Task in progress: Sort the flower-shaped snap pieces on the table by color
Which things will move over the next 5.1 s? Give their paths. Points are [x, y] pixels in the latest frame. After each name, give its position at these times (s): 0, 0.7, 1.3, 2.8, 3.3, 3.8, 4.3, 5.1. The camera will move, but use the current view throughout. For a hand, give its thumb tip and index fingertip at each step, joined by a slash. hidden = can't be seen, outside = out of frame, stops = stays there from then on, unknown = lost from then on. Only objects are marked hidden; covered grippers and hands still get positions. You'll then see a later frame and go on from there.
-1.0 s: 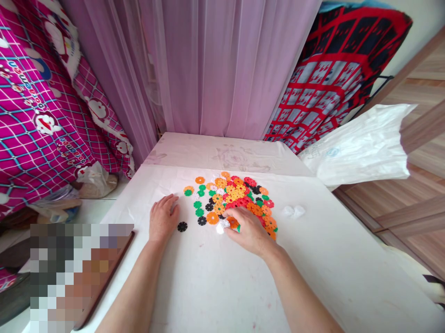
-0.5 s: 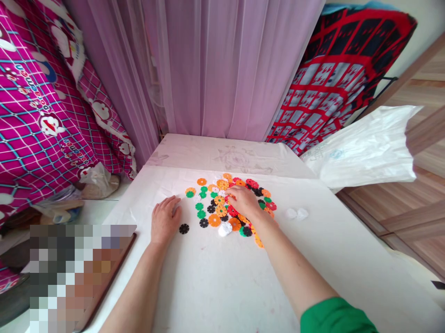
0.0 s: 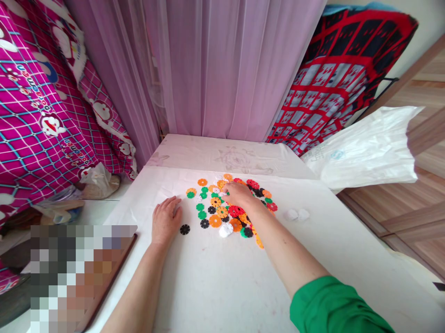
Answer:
white snap piece: [222, 194] [222, 193] [233, 224] [227, 227] hidden hidden hidden hidden
white snap piece: hidden hidden hidden hidden hidden [216, 189] [218, 191] [228, 226]
right hand: [225, 197]/[224, 195] [225, 200]/[221, 195] [235, 221]/[236, 221] [231, 234]/[220, 224] [230, 231]/[223, 221] [216, 195]/[213, 187] [218, 195]/[217, 191] [233, 230]/[230, 226]

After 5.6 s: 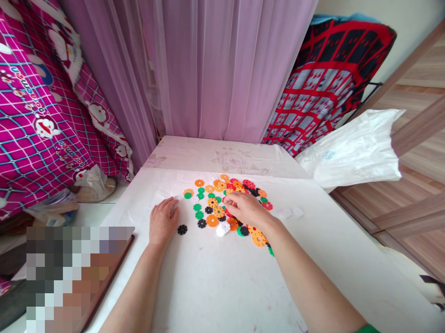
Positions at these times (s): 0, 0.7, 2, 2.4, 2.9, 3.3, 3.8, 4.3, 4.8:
stack of white snap pieces: [222, 229] [222, 229] [222, 229] [222, 229] [222, 228] [222, 228] [228, 228] [288, 229] [303, 222]
white snap piece: [204, 203] [197, 199] [225, 225] hidden hidden hidden hidden hidden hidden
right hand: [228, 205]/[224, 207] [197, 204]/[194, 199] [236, 224]/[230, 222] [238, 227]/[233, 232] [229, 240]/[225, 210] [224, 235]/[219, 209] [229, 235]/[226, 208] [283, 235]/[289, 212] [297, 227]/[306, 208]

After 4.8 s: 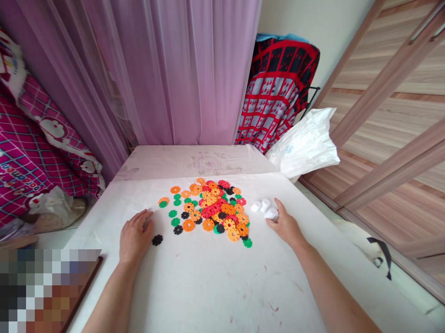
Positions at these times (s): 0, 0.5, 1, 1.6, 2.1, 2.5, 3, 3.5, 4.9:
pile of colorful snap pieces: [213, 207] [213, 207] [213, 207] [213, 207] [210, 209] [212, 211] [207, 217] [208, 215] [207, 220]
left hand: [150, 220]/[153, 214] [150, 219]/[152, 214] [150, 220]/[152, 214] [149, 220]/[153, 214] [151, 221]/[154, 214] [152, 219]/[154, 211] [159, 219]/[158, 209] [160, 221]/[161, 209] [153, 219]/[158, 212]
right hand: [268, 218]/[275, 200] [268, 215]/[271, 197] [281, 221]/[277, 220] [282, 223]/[276, 222] [204, 189]/[205, 179] [183, 205]/[185, 194] [187, 193]/[188, 184] [169, 215]/[165, 205] [188, 206]/[189, 203]

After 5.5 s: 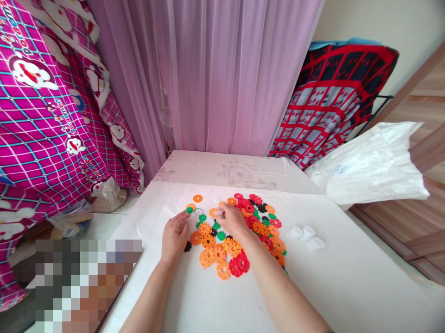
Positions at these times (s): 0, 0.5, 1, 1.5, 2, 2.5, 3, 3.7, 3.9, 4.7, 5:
white snap piece: [220, 214] [312, 232] [308, 229] hidden hidden hidden hidden hidden hidden hidden hidden
white snap piece: [217, 201] [217, 201] [217, 201] [217, 201] [217, 201] [216, 198] [237, 205] [309, 224] [307, 226] hidden hidden
right hand: [220, 216]/[218, 212] [307, 228]/[315, 221] [300, 229]/[302, 216] [303, 229]/[302, 217] [259, 215]/[253, 211] [216, 201]/[216, 198] [236, 207]/[237, 195] [300, 229]/[301, 215] [300, 229]/[300, 215] [249, 194]/[245, 193] [247, 198]/[245, 194]

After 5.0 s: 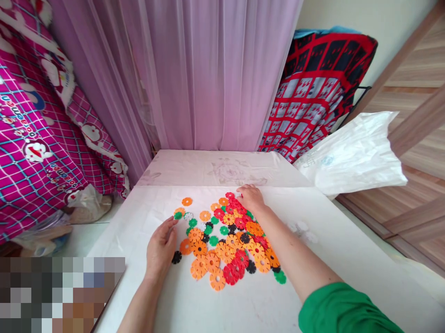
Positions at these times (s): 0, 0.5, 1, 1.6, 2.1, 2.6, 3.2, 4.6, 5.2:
white snap piece: [238, 194] [237, 195] [255, 191] [294, 219] hidden hidden hidden hidden hidden
white snap piece: hidden hidden hidden hidden hidden hidden hidden [244, 199] [292, 221]
right hand: [239, 197]/[236, 193] [237, 199]/[234, 193] [252, 195]/[250, 184] [296, 225]/[285, 212] [299, 222]/[286, 209] [249, 200]/[241, 197] [239, 206]/[235, 207] [246, 198]/[244, 197] [293, 219]/[292, 219]

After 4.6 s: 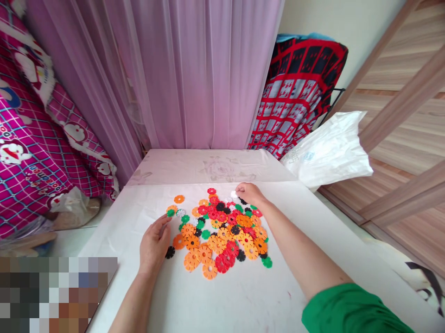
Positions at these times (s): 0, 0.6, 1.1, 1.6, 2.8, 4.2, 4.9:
white snap piece: [234, 194] [278, 212] [276, 215] hidden hidden hidden hidden
white snap piece: hidden hidden hidden hidden [266, 193] [284, 213] hidden
right hand: [237, 193]/[234, 193] [278, 210]/[278, 210] [278, 208]/[276, 207] [242, 196]/[237, 194] [263, 198]/[262, 194] [287, 217]/[279, 212] [247, 199]/[238, 194]

